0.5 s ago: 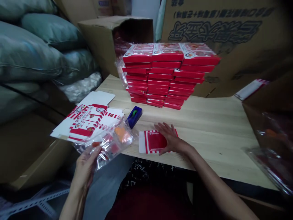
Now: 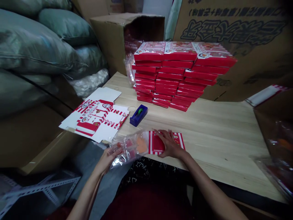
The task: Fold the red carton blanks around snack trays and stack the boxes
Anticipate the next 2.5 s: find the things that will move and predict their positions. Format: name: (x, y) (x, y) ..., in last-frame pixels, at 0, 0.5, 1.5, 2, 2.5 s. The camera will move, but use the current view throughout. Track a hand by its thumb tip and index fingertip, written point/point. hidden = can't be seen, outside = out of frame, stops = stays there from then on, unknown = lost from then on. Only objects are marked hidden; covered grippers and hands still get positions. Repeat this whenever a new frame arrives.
red and white carton: (165, 143) (165, 144) (165, 149) (165, 150) (164, 141)
clear-wrapped snack tray: (130, 149) (129, 145) (134, 143) (142, 141) (161, 131)
left hand: (123, 149)/(124, 146) (124, 145)/(125, 141) (129, 139)/(128, 136) (138, 137)/(133, 127) (162, 147)/(169, 134)
right hand: (159, 155)/(155, 130) (159, 155)/(155, 131) (158, 162)/(154, 136) (157, 159)/(158, 134) (155, 151)/(177, 131)

